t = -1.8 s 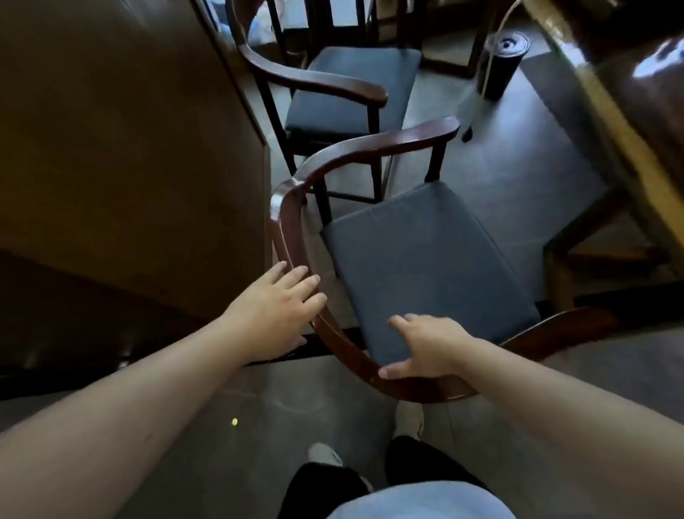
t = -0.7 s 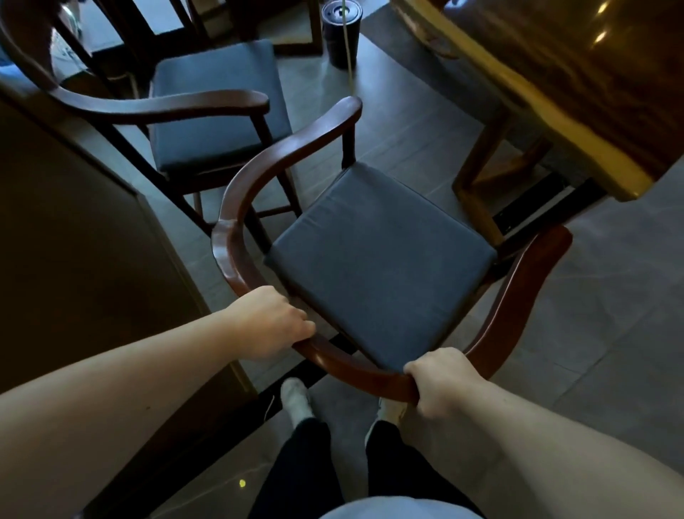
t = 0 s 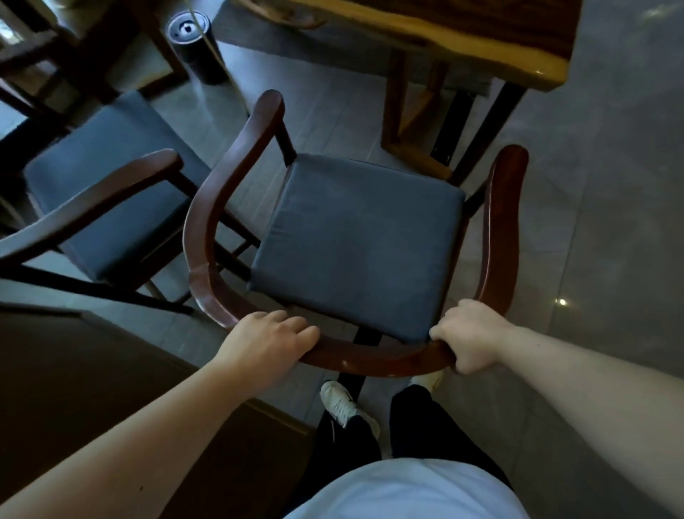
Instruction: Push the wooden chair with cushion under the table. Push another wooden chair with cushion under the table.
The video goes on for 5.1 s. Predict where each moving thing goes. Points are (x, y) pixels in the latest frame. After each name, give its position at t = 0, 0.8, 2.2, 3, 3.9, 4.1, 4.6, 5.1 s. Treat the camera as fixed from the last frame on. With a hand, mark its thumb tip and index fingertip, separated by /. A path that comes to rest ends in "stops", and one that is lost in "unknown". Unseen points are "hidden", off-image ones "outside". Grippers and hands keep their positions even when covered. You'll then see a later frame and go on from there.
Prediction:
wooden armchair with blue cushion: (358, 246) (369, 216) (381, 190) (355, 157) (381, 157) (384, 158) (375, 139) (375, 139)
left hand: (311, 348)/(322, 331) (283, 296)/(296, 286) (290, 264)/(307, 249) (253, 200)/(270, 194) (377, 228)/(386, 225) (379, 227)/(387, 222) (275, 201)/(274, 164) (104, 220)/(87, 193)
right hand: (457, 362)/(450, 352) (444, 320)/(437, 317) (441, 300)/(423, 272) (369, 252)/(372, 238) (483, 245)/(474, 240) (482, 245)/(474, 238) (343, 212)/(336, 177) (179, 190)/(156, 153)

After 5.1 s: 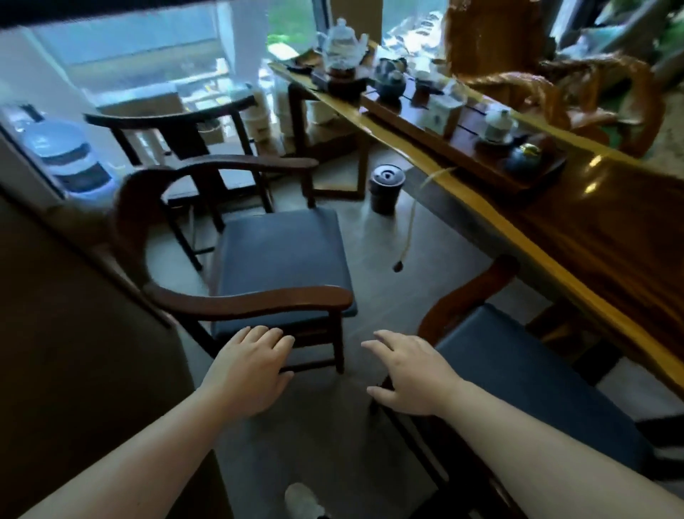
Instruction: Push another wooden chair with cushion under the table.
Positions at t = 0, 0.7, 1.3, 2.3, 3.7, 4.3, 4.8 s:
wooden armchair with blue cushion: (278, 262) (278, 262) (286, 272) (311, 276) (320, 269) (326, 265) (327, 261)
left hand: (293, 373)/(292, 337) (184, 307)/(189, 273) (148, 313)/(176, 283) (233, 316)/(237, 315) (214, 283)/(219, 282) (222, 276)/(229, 268) (207, 243)/(206, 238)
right hand: (364, 384)/(361, 334) (262, 306)/(260, 275) (250, 319)/(251, 299) (337, 317)/(329, 305) (287, 329)/(291, 329) (285, 320)/(297, 315) (262, 308)/(268, 297)

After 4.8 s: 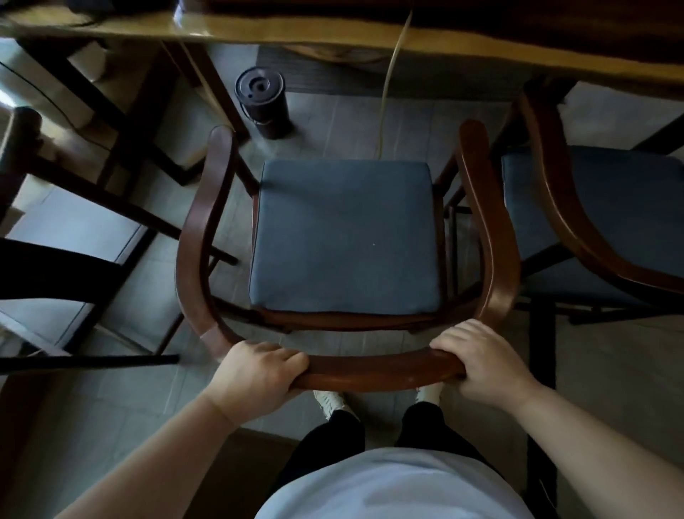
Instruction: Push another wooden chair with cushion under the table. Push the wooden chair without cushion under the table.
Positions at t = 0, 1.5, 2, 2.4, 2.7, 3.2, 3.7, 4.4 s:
wooden armchair with blue cushion: (344, 238) (364, 187) (366, 188) (369, 178) stops
left hand: (312, 380)/(293, 372) (334, 254)/(323, 237) (338, 264)/(333, 240) (311, 282)/(295, 213) (191, 295)/(148, 251) outside outside outside
right hand: (446, 371)/(433, 352) (439, 270)/(443, 248) (441, 274)/(438, 244) (368, 279)/(346, 214) (288, 256)/(247, 201) (74, 244)/outside outside (12, 223)/outside

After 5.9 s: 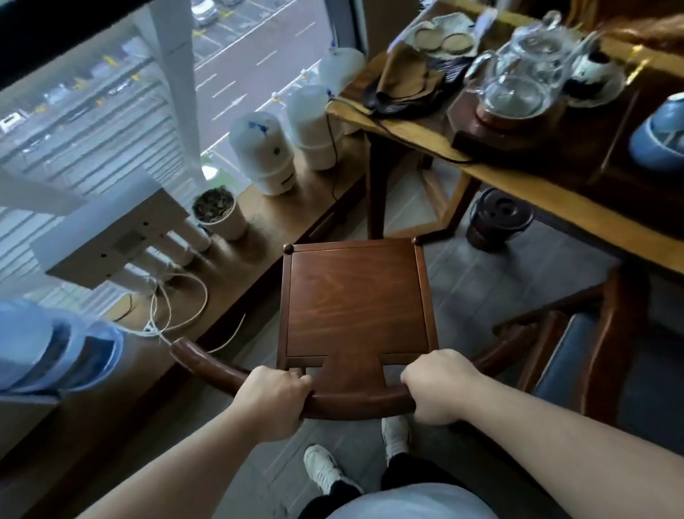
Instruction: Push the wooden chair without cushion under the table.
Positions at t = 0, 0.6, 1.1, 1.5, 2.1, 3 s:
wooden chair without cushion: (356, 305) (379, 297) (398, 300) (419, 302) (429, 288) (429, 302)
left hand: (300, 407)/(301, 394) (307, 370)/(312, 360) (302, 339)/(313, 335) (328, 325)/(335, 320) (341, 278)/(350, 278) (345, 309)/(352, 309)
right hand: (419, 406)/(416, 397) (419, 407)/(416, 398) (394, 414)/(398, 407) (431, 418)/(434, 409) (437, 370)/(445, 369) (447, 408)/(449, 402)

